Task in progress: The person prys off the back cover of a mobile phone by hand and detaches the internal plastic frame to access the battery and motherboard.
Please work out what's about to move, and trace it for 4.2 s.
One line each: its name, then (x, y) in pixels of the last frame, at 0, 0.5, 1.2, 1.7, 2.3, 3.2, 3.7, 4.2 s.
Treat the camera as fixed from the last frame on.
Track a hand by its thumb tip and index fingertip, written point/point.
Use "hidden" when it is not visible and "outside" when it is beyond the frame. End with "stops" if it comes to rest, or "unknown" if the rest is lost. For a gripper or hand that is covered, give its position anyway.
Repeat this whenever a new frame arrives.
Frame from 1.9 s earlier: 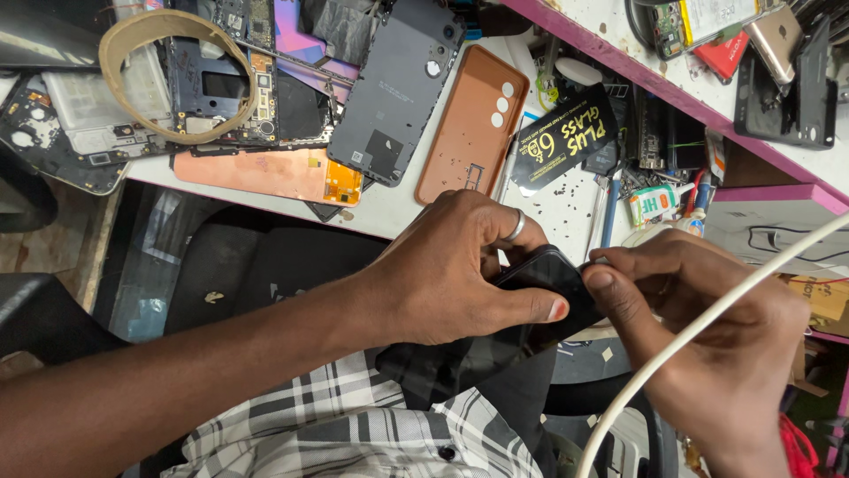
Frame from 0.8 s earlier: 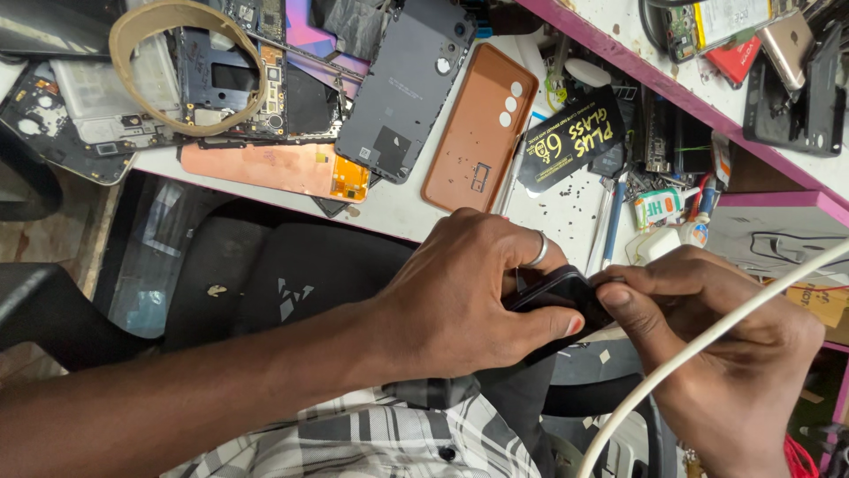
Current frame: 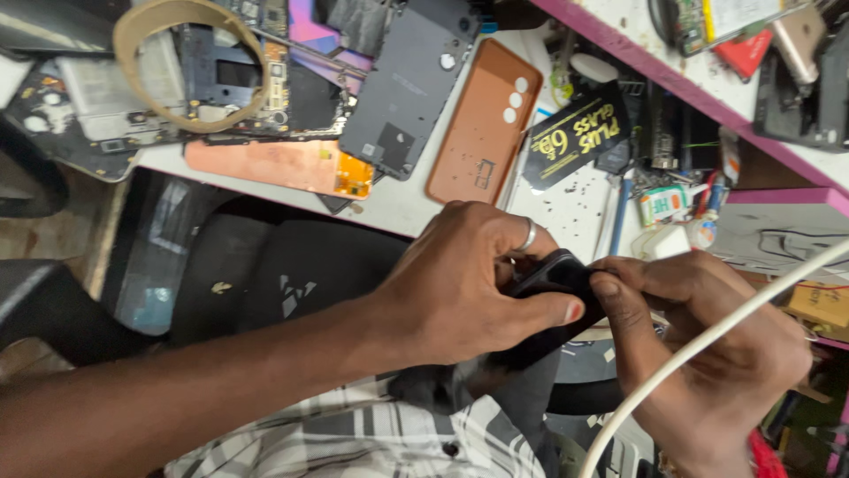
black smartphone without back cover: (511, 325) (536, 309) (525, 324) (535, 306) (531, 314) (529, 316) (538, 285) (527, 289)
small thin metal pry blade: (596, 268) (618, 276) (607, 281) (613, 295) (618, 281) (618, 272) (649, 266) (628, 283)
left hand: (572, 314)/(549, 305) (582, 325)/(572, 302) (580, 320)/(565, 314) (587, 313)/(573, 297) (577, 313)/(561, 293) (588, 323)/(571, 295) (572, 297)/(555, 267) (574, 296)/(557, 272)
right hand: (615, 277)/(630, 281) (630, 283)/(634, 275) (618, 294)/(619, 274) (628, 309)/(634, 304) (630, 283)/(643, 278) (627, 278)/(644, 270) (664, 285)/(680, 274) (634, 294)/(655, 276)

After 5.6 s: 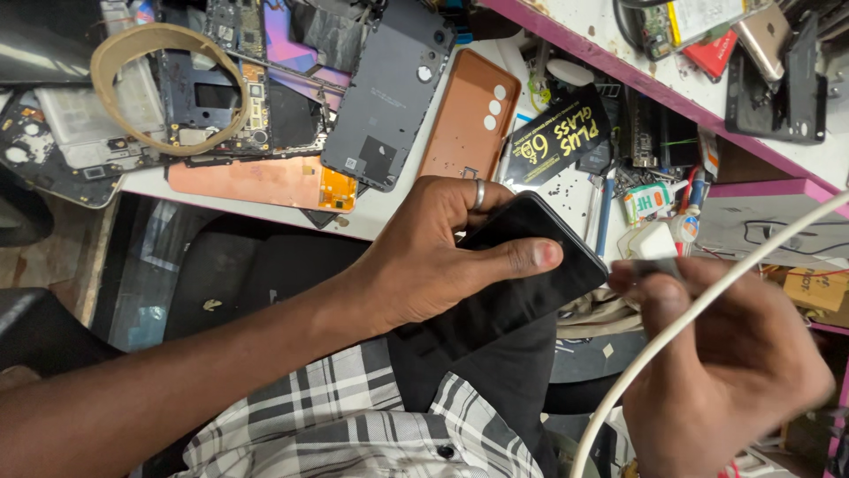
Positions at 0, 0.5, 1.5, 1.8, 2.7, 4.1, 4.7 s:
black smartphone without back cover: (504, 276) (496, 274) (491, 273) (480, 277) (494, 268) (489, 274) (487, 291)
small thin metal pry blade: (650, 271) (611, 250) (601, 244) (561, 256) (590, 257) (599, 253) (574, 252)
left hand: (553, 257)/(546, 248) (533, 239)/(535, 238) (537, 247)/(535, 246) (532, 268)/(530, 255) (544, 277)/(534, 255) (544, 239)/(537, 238) (526, 224)/(528, 237)
right hand: (662, 274)/(677, 270) (622, 262)/(631, 250) (610, 247)/(615, 237) (569, 260)/(573, 263) (595, 260)/(597, 250) (611, 260)/(614, 250) (577, 259)/(602, 250)

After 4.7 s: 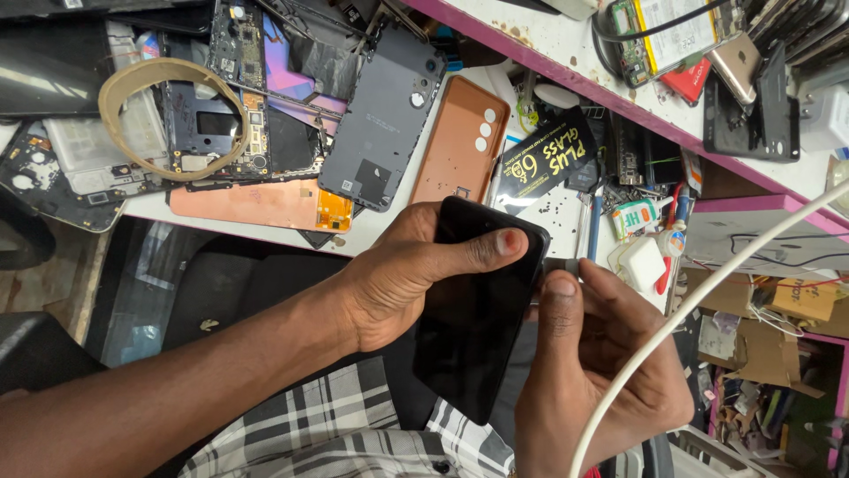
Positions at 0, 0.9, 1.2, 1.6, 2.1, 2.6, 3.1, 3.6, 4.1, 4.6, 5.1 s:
black smartphone without back cover: (478, 308) (484, 291) (478, 292) (474, 295) (479, 299) (462, 300) (447, 265) (444, 319) (440, 324) (440, 320) (447, 284)
small thin metal pry blade: (561, 268) (564, 258) (549, 256) (544, 253) (553, 272) hidden hidden hidden hidden hidden (523, 312)
left hand: (513, 243)/(516, 254) (516, 251)/(508, 248) (519, 269)/(513, 253) (515, 270)/(509, 255) (511, 280)/(503, 261) (483, 202)/(492, 209) (433, 154)/(478, 189) (474, 186)/(524, 270) (483, 200)/(530, 285) (476, 190)/(516, 270) (430, 145)/(472, 192)
right hand: (564, 275)/(588, 266) (569, 270)/(585, 262) (552, 264)/(566, 265) (544, 261)/(556, 260) (559, 282)/(577, 274) (498, 321)/(491, 305) (422, 301)/(446, 278) (494, 256)/(496, 200) (501, 265)/(508, 222) (506, 251)/(509, 206) (514, 326)/(513, 290)

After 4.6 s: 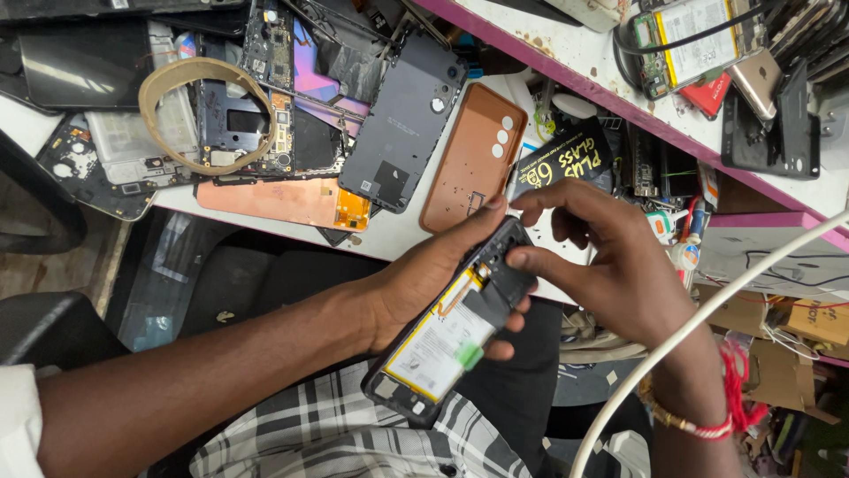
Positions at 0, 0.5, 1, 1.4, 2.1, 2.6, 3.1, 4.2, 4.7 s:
black smartphone without back cover: (451, 321) (460, 287) (498, 262) (528, 239) (499, 235) (493, 232) (487, 212) (480, 268) (418, 258)
small thin metal pry blade: hidden (533, 318) (565, 310) (592, 303) (572, 290) (566, 286) (565, 302) hidden hidden
left hand: (492, 197)/(527, 277) (452, 152)/(487, 199) (520, 214)/(520, 199) (541, 278)/(555, 242) (524, 280)/(530, 246) (519, 283)/(522, 241) (518, 266)/(516, 224) (479, 252)/(513, 247) (435, 184)/(469, 263)
right hand: (518, 258)/(523, 214) (523, 331)/(523, 296) (527, 326)/(540, 290) (600, 312)/(592, 269) (576, 301)/(594, 286) (570, 294)/(581, 285) (562, 308)/(577, 303) (526, 351)/(521, 328) (400, 352)/(418, 362)

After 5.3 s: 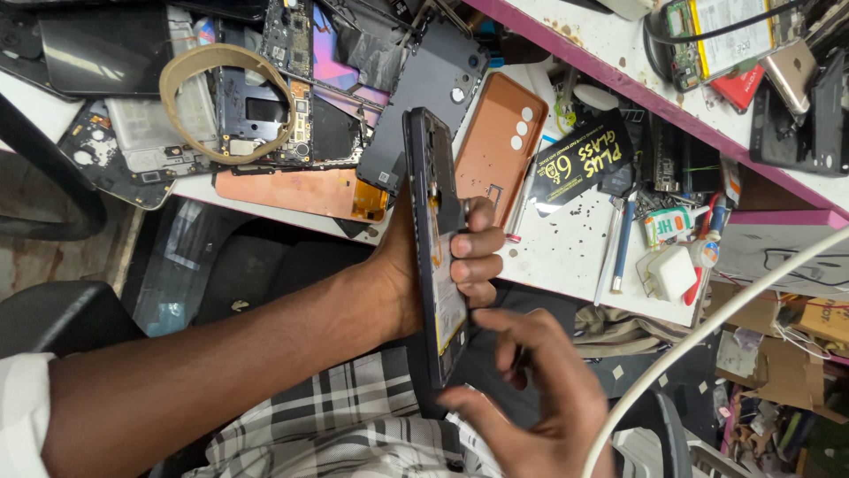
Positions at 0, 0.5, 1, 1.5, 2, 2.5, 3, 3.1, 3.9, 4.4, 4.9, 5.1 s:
black smartphone without back cover: (435, 248) (589, 256) (539, 294) (543, 310) (529, 315) (506, 323) (505, 340) (509, 332) (511, 325) (505, 322) (539, 306) (533, 295)
small thin metal pry blade: hidden hidden hidden (614, 267) (607, 268) (594, 271) (594, 273) (602, 270) (599, 287) (587, 285) (635, 276) (621, 279)
left hand: (453, 170)/(472, 225) (478, 131)/(507, 188) (562, 314)/(552, 280) (584, 316)/(560, 302) (584, 312)/(558, 298) (575, 312)/(552, 295) (575, 322)/(552, 310) (583, 319)/(564, 303) (576, 325)/(547, 311) (566, 328)/(544, 316) (575, 318)/(549, 300) (565, 305)/(524, 289)
right hand: (444, 387)/(484, 315) (676, 306)/(653, 324) (602, 280)/(603, 293) (627, 279)/(634, 253) (618, 282)/(626, 256) (608, 272)/(621, 260) (609, 277)/(627, 267) (617, 277)/(632, 263) (615, 296)/(630, 282) (596, 290)/(602, 282) (637, 285)/(647, 265) (632, 292)/(644, 269)

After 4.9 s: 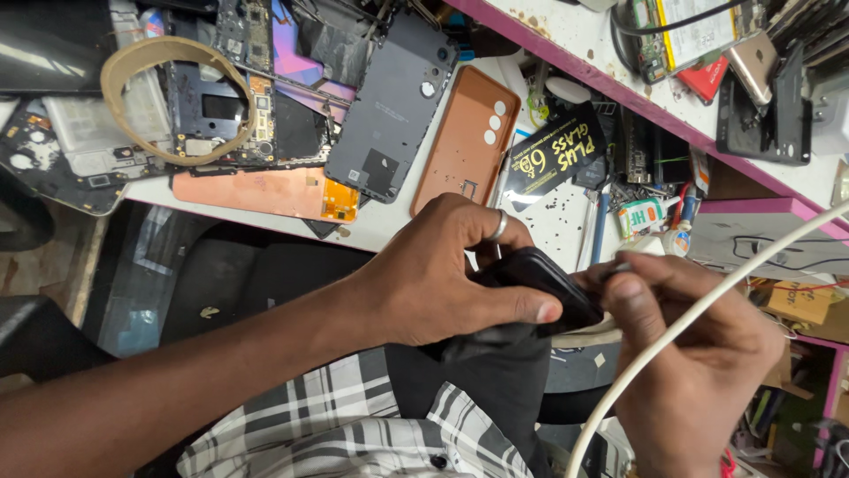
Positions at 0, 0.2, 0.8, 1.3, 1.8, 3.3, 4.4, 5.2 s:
black smartphone without back cover: (517, 305) (512, 295) (495, 301) (477, 310) (472, 312) (488, 285) (486, 289) (485, 270)
small thin metal pry blade: (612, 271) (598, 274) (587, 274) (574, 273) (574, 273) (569, 253) (556, 250) hidden
left hand: (553, 317)/(527, 298) (543, 303)/(503, 288) (543, 291)/(517, 270) (542, 290)/(524, 283) (541, 292)/(518, 286) (520, 248)/(525, 237) (518, 267)/(524, 245) (511, 233)/(515, 215)
right hand: (613, 281)/(623, 260) (609, 286)/(620, 263) (601, 281)/(613, 266) (584, 281)/(595, 279) (582, 278)/(592, 272) (573, 263)/(589, 252) (554, 253)/(572, 256) (559, 280)/(554, 259)

